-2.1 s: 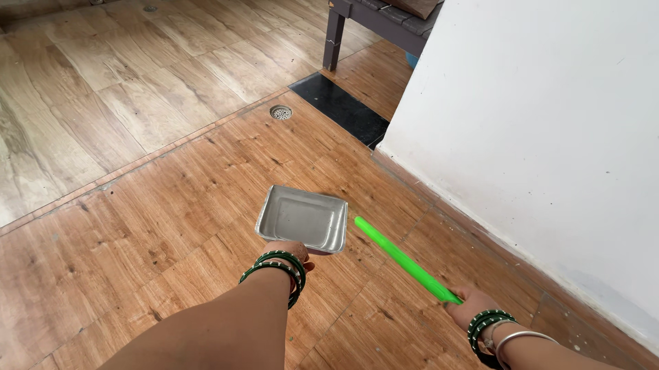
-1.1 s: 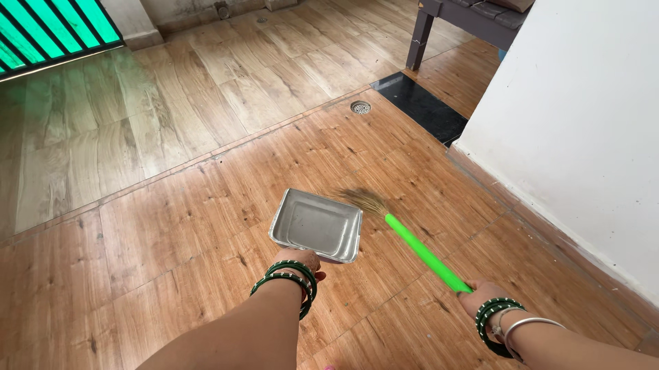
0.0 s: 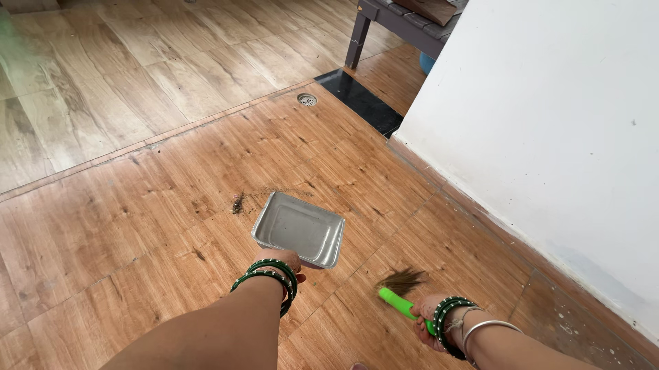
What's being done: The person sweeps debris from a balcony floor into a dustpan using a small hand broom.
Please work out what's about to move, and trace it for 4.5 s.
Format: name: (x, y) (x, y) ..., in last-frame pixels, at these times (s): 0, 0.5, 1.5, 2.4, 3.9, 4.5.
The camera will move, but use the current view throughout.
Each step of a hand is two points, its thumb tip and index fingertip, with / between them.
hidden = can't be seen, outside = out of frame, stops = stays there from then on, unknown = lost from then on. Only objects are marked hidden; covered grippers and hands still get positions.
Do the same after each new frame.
steel dustpan: (298, 230) (362, 186) (364, 113) (267, 109) (192, 150) (195, 167)
green-handled grass broom: (395, 300) (455, 243) (425, 175) (309, 96) (216, 123) (172, 98)
left hand: (294, 260)/(293, 259) (359, 212)/(354, 216) (361, 132)/(353, 132) (287, 125)/(276, 129) (222, 147)/(219, 153) (222, 164)/(223, 166)
right hand: (413, 306)/(421, 313) (487, 290)/(488, 299) (462, 174)/(464, 182) (320, 103)/(324, 106) (235, 85)/(228, 93) (200, 73)/(199, 78)

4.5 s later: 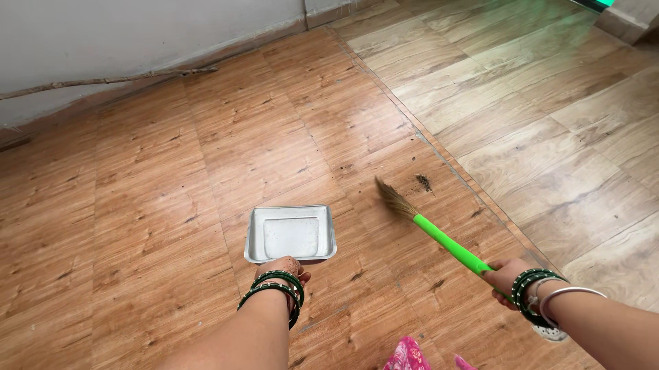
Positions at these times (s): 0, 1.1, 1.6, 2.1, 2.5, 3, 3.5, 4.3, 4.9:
steel dustpan: (290, 235) (198, 218) (188, 174) (154, 149) (73, 161) (57, 124) (125, 85) (156, 39) (135, 3)
green-handled grass broom: (437, 234) (278, 257) (308, 164) (315, 155) (206, 112) (196, 122) (209, 97) (244, 34) (224, 46)
left hand: (287, 266)/(292, 268) (196, 252)/(199, 250) (191, 200)/(189, 200) (161, 173)/(162, 178) (91, 170)/(88, 179) (69, 139)/(68, 149) (129, 104)/(129, 108) (163, 53)/(164, 60) (137, 15)/(139, 22)
right hand: (482, 276)/(482, 275) (331, 271)/(330, 258) (330, 199)/(337, 189) (331, 167)/(333, 173) (237, 136)/(240, 130) (230, 127)/(232, 131) (240, 112)/(245, 108) (257, 52)/(264, 51) (244, 49)/(248, 55)

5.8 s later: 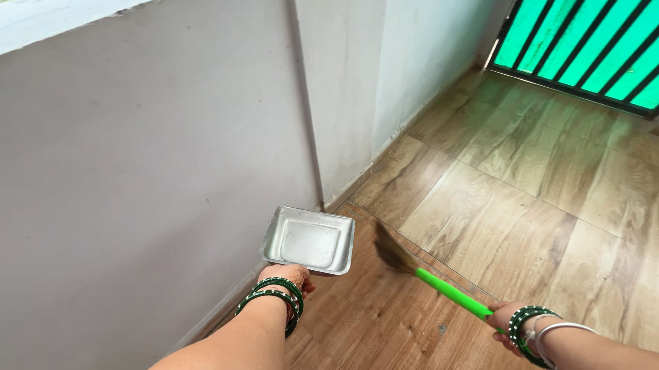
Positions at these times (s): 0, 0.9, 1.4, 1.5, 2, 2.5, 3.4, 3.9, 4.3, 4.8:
steel dustpan: (308, 242) (354, 143) (375, 111) (374, 106) (407, 77) (452, 49) (466, 18) (488, 8) outside outside
green-handled grass broom: (439, 285) (439, 212) (443, 221) (471, 219) (407, 161) (531, 152) (525, 99) (493, 100) (549, 73) (512, 70)
left hand: (304, 278)/(304, 275) (344, 163)/(344, 166) (361, 126)/(361, 130) (362, 121)/(361, 124) (394, 89)/(393, 94) (437, 60)/(436, 65) (456, 29)/(454, 35) (476, 18)/(475, 23) (485, 2)/(484, 6) outside/(492, 1)
right hand: (484, 320)/(481, 314) (449, 255)/(457, 249) (466, 251)/(470, 250) (479, 243)/(484, 244) (447, 182)/(447, 182) (526, 173)/(534, 175) (521, 117)/(531, 120) (515, 114)/(517, 118) (540, 89)/(551, 91) (532, 81)/(533, 85)

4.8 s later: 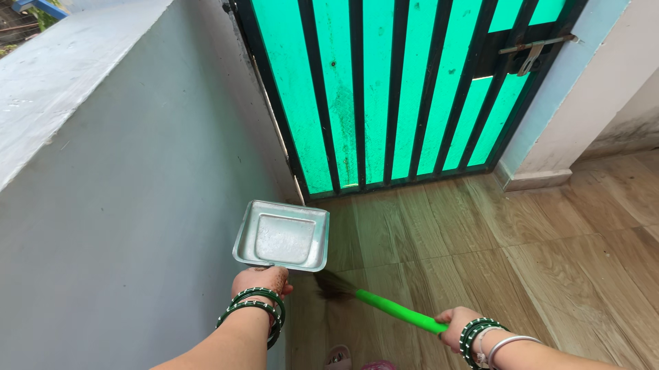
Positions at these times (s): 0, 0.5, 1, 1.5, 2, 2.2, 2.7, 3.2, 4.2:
steel dustpan: (282, 237) (294, 210) (304, 213) (355, 210) (419, 202) (417, 212) (412, 195) (436, 220) (553, 347)
green-handled grass broom: (384, 304) (374, 253) (392, 237) (448, 240) (502, 220) (493, 215) (537, 287) (464, 294) outside
left hand: (281, 276)/(281, 278) (293, 242)/(293, 244) (301, 240)/(300, 243) (349, 236)/(349, 240) (406, 226)/(402, 227) (404, 232)/(397, 231) (398, 218)/(392, 217) (406, 241)/(399, 242) (509, 360)/(499, 351)
right hand: (440, 337)/(435, 322) (417, 305)/(418, 287) (435, 270)/(436, 262) (478, 287)/(482, 276) (526, 246)/(525, 239) (505, 243)/(506, 238) (554, 315)/(556, 322) (501, 345)/(504, 340) outside

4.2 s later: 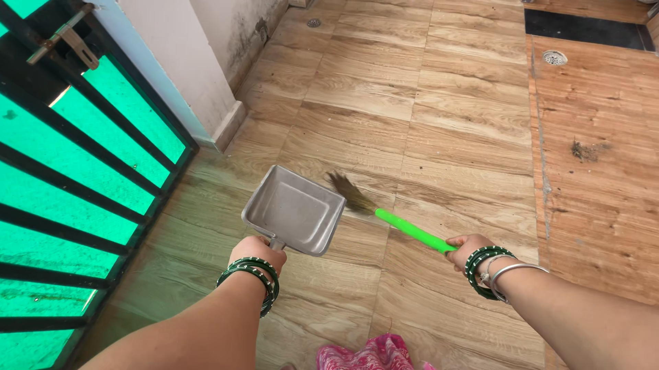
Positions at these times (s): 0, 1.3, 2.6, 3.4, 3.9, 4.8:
steel dustpan: (293, 212) (309, 43) (257, 4) (278, 46) (281, 63) (314, 95)
green-handled grass broom: (399, 224) (366, 99) (274, 86) (292, 99) (380, 129) (411, 167)
left hand: (282, 254)/(275, 252) (279, 90)/(277, 96) (232, 33)/(232, 40) (249, 70)/(248, 73) (252, 86)/(253, 88) (280, 115)/(280, 116)
right hand: (442, 256)/(442, 244) (402, 116)/(407, 120) (318, 97)/(319, 94) (308, 120)/(315, 119) (381, 157)/(392, 160) (411, 213)/(428, 209)

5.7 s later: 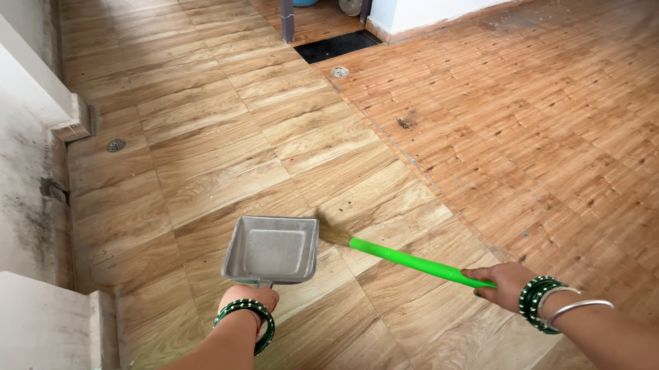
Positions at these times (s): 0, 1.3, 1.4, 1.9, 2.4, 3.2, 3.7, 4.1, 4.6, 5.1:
steel dustpan: (271, 251) (346, 262) (337, 264) (360, 241) (439, 206) (474, 175) (487, 142) (473, 140) (486, 109) (457, 87)
green-handled grass broom: (395, 256) (465, 291) (449, 273) (504, 260) (493, 222) (521, 208) (596, 199) (524, 148) (567, 146) (515, 102)
left hand: (267, 301)/(261, 306) (316, 309)/(310, 303) (312, 309)/(305, 304) (332, 287)/(325, 286) (425, 249)/(414, 250) (463, 202)/(451, 205) (473, 166)/(464, 171) (469, 168)/(463, 174) (485, 134)/(480, 140) (460, 111)/(456, 117)
right hand: (479, 294)/(466, 275) (496, 314)/(499, 322) (479, 302)/(483, 310) (531, 292)/(534, 305) (557, 261)/(561, 261) (581, 229)/(583, 227) (624, 213)/(639, 224) (582, 162)/(584, 168) (595, 158)/(606, 163) (574, 105)/(570, 109)

